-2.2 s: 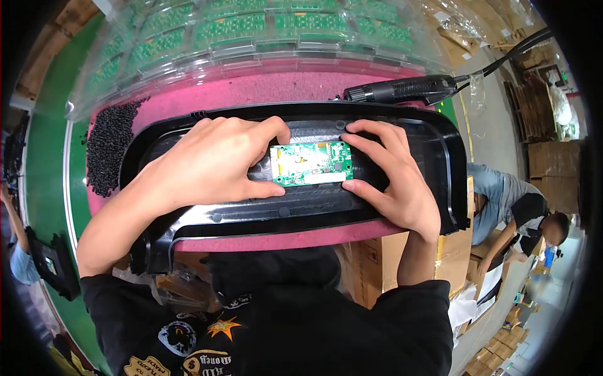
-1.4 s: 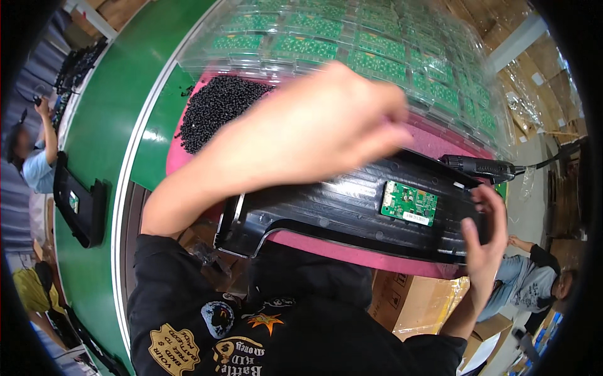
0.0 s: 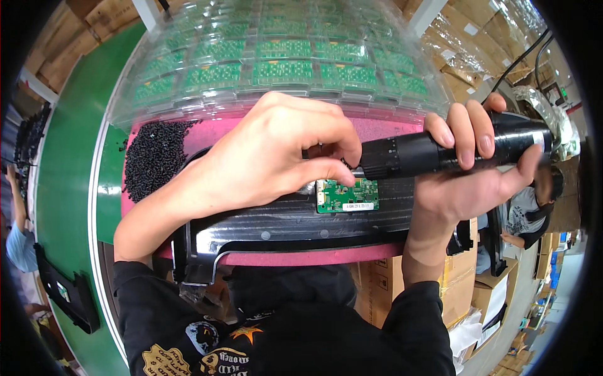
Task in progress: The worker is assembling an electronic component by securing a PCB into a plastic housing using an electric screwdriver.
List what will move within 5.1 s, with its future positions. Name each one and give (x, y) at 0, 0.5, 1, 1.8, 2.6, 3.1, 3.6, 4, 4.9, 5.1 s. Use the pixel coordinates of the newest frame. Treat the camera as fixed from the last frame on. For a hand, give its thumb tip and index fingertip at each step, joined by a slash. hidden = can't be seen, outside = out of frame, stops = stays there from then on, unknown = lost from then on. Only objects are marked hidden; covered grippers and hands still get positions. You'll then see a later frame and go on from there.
black electric screwdriver: (452, 149) (441, 189) (433, 199) (447, 160) (451, 187) (436, 183) (411, 158) (401, 145) (389, 145) (407, 160)
left hand: (347, 178)/(345, 158) (332, 192)/(329, 173) (327, 196)/(328, 178) (286, 188)/(323, 185) (318, 184)/(343, 174) (331, 180)/(353, 162) (316, 173)/(342, 147) (315, 163)/(328, 139) (299, 172)/(327, 146) (304, 178)/(326, 152)
right hand: (540, 149)/(503, 100) (528, 248)/(516, 181) (507, 273)/(505, 191) (524, 185)/(455, 125) (553, 233)/(531, 176) (544, 257)/(530, 190) (524, 196)/(450, 116) (490, 147)/(387, 101) (480, 163)/(371, 111) (527, 170)/(445, 110)

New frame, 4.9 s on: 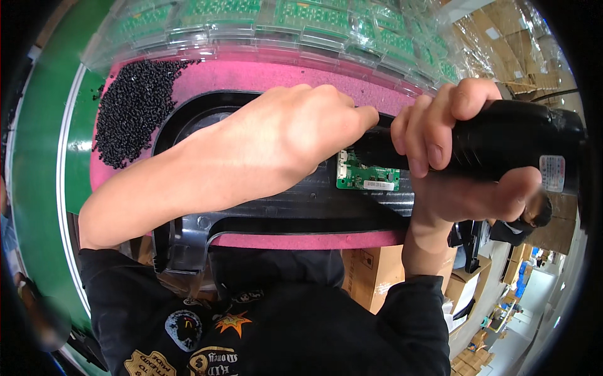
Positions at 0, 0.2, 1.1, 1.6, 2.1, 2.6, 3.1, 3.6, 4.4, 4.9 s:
black electric screwdriver: (471, 141) (476, 162) (473, 187) (472, 198) (469, 207) (488, 206) (500, 213) (493, 193) (498, 179) (497, 185)
left hand: (320, 139)/(363, 114) (325, 147)/(358, 121) (372, 120)/(375, 114) (366, 121)/(362, 111) (330, 153)/(328, 137) (349, 171)/(351, 154) (331, 200)/(393, 182) (330, 270)/(356, 240) (311, 299)/(342, 299) (326, 155)/(362, 136)
right hand: (555, 199)/(457, 94) (570, 212)/(527, 126) (545, 275)/(526, 177) (525, 295)/(476, 174) (518, 310)/(458, 173) (549, 285)/(539, 193) (547, 279)/(535, 192) (542, 245)/(514, 167) (541, 213)/(484, 144) (541, 221)/(495, 163)

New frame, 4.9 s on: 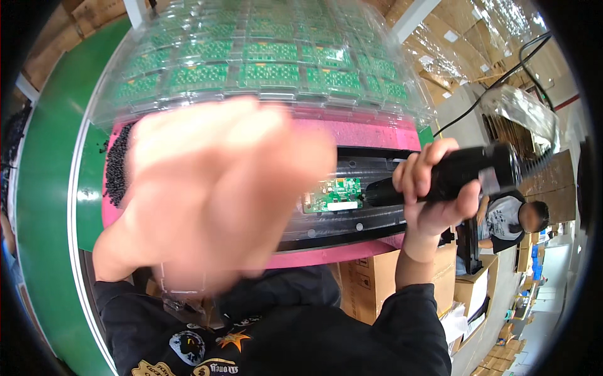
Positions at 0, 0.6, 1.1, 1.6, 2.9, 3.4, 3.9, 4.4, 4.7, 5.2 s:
black plastic housing: (316, 218) (294, 203) (42, 182) (36, 232) hidden hidden hidden hidden hidden hidden
green circuit board: (334, 195) (334, 195) hidden (28, 248) hidden hidden hidden hidden hidden hidden
black electric screwdriver: (445, 176) (388, 133) stops
clear plastic tray: (271, 55) (271, 55) (271, 55) (240, 50) (494, 117) (468, 318) outside outside stops
left hand: (272, 176)/(285, 159) (214, 153)/(211, 144) (50, 265)/(37, 242) (40, 262)/(41, 256) (260, 284)/(240, 262) (366, 342)/(399, 316) outside (320, 364)/(335, 366) (328, 348)/(339, 348) (336, 339)/(337, 336)
right hand: (488, 189)/(431, 157) (496, 192)/(499, 157) (424, 136)/(439, 101) (370, 111)/(369, 89) (565, 260)/(564, 248) outside outside outside outside outside

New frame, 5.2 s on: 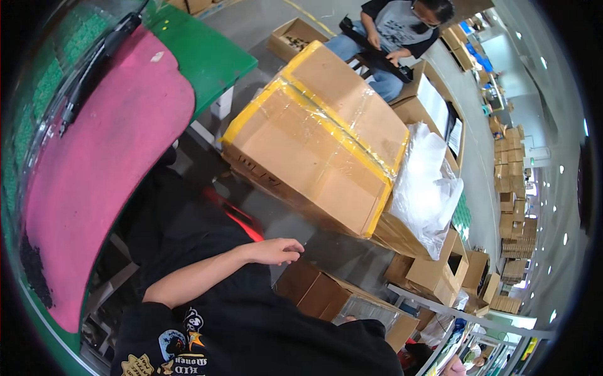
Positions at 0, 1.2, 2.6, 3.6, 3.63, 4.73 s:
black plastic housing: hidden hidden (377, 124) (181, 155) (147, 171) (134, 206)
left hand: (298, 258)/(302, 253) (294, 222)/(297, 218) (49, 254)/(49, 246) (36, 215)/(35, 194) (41, 216)/(39, 193) unknown
right hand: (353, 291)/(360, 299) (342, 220)/(345, 223) (328, 103)/(352, 108) (242, 124)/(233, 122) (220, 131)/(212, 128) unknown

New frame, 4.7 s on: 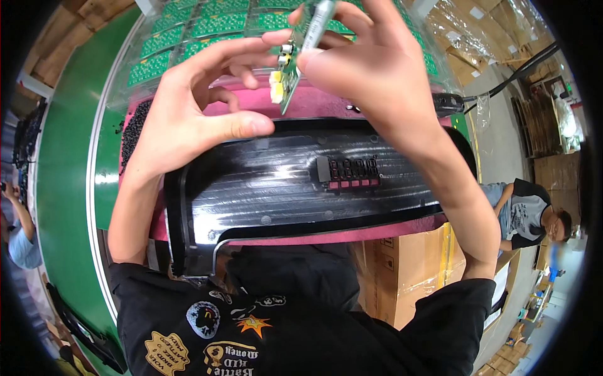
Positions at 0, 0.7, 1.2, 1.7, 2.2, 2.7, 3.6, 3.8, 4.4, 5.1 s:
black electric screwdriver: (441, 103) (441, 103) (441, 103) (441, 103) (416, 85) (413, 66) (486, 209) (483, 215) (470, 214) (455, 178)
green circuit board: (300, 56) (353, 170) stops
left hand: (273, 126)/(270, 50) (314, 189)/(333, 147) (308, 194)/(327, 154) (303, 201)/(326, 146) (316, 171)/(317, 140) (159, 115)/(167, 103) (348, 150)/(361, 135) (343, 171)/(363, 145) (341, 197)/(357, 174) (314, 175)/(331, 162)
right hand: (296, 61)/outside (382, 190)/(386, 151) (380, 191)/(382, 153) (410, 166)/(424, 123) (461, 78)/(480, 67) (445, 57)/(420, 30) (554, 285)/(562, 212) (541, 304)/(559, 231) (552, 282)/(559, 213) (554, 236)/(525, 132)

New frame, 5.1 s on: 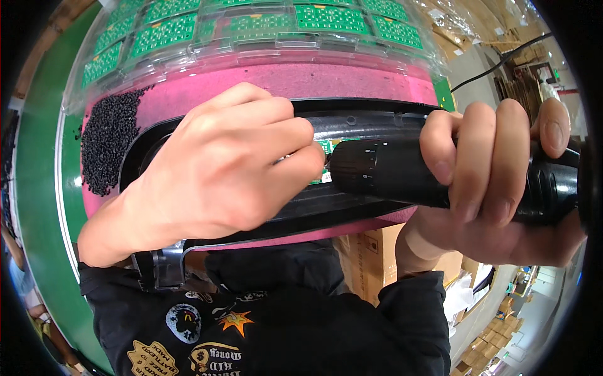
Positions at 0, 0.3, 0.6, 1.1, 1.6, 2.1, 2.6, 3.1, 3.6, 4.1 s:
black electric screwdriver: (457, 177) (460, 166) (468, 128) (455, 117) (448, 136) (463, 195) (464, 199) (460, 207) (423, 125) (394, 98)
left hand: (280, 170)/(299, 155) (284, 146)/(287, 134) (282, 179)/(287, 165) (269, 182)/(253, 176) (282, 169)/(281, 162) (305, 166)/(311, 153) (312, 153)/(320, 144) (311, 150)/(315, 142) (297, 90)/(279, 87) (276, 109)/(281, 92)
right hand: (568, 265)/(557, 136) (570, 258)/(541, 119) (547, 136)/(481, 80) (530, 110)/(459, 72) (552, 178)/(481, 86) (551, 283)/(558, 204) (555, 295)/(561, 209) (545, 318)/(561, 229) (560, 160)/(430, 45) (434, 85)/(340, 52)

